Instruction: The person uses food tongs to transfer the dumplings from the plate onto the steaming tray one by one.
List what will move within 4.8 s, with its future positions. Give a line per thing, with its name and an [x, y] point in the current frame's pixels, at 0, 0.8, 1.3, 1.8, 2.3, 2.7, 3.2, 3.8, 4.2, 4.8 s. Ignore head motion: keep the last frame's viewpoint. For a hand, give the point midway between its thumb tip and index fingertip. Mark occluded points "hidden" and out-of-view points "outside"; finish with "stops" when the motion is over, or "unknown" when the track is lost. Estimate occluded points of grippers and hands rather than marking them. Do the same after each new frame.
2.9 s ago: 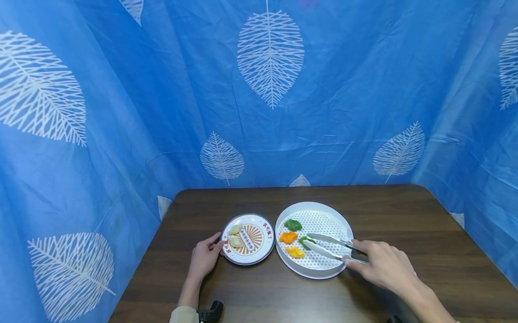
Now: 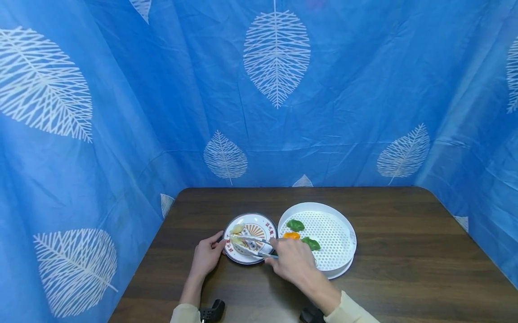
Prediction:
metal food tongs with white tips: [265, 249] [273, 246] [290, 245] [312, 244] [341, 240] [354, 241] [356, 244] [353, 242] [342, 240] [313, 237]
pale cream dumpling: [236, 240] [238, 239] [252, 238] [272, 233] [298, 227] [312, 229] [313, 234] stops
right hand: [271, 256] [278, 253] [296, 252] [317, 249] [346, 243] [358, 244] [359, 246] [359, 245] [346, 243] [318, 239]

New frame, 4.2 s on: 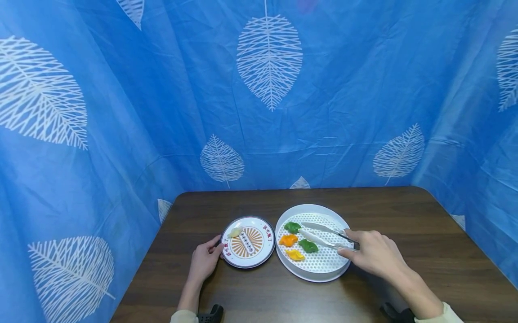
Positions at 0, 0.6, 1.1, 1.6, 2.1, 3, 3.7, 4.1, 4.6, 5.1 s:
metal food tongs with white tips: [339, 241] [310, 239] [287, 235] [274, 232] [266, 231] [269, 232] [281, 234] [296, 236] [317, 240] [338, 241]
pale cream dumpling: [236, 232] [236, 232] [236, 232] [236, 232] [236, 232] [233, 233] [242, 233] [253, 233] [272, 232] [291, 230]
right hand: [343, 244] [315, 241] [291, 239] [278, 235] [269, 233] [271, 234] [285, 238] [298, 241] [321, 244] [341, 245]

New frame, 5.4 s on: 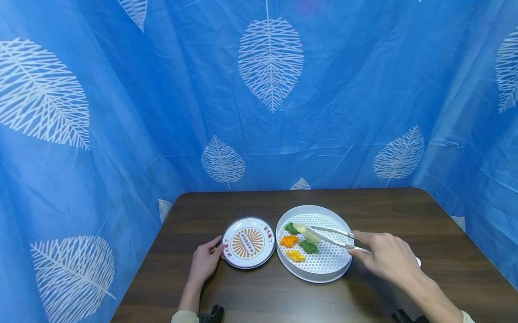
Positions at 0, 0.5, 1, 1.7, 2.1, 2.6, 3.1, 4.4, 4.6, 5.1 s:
metal food tongs with white tips: [350, 241] [360, 240] [361, 241] [359, 242] [347, 249] [319, 258] [291, 270] [265, 271] stops
pale cream dumpling: [302, 229] [314, 229] [320, 231] stops
right hand: [352, 244] [364, 245] [367, 245] [364, 246] [351, 253] [323, 262] [293, 273] [265, 273] stops

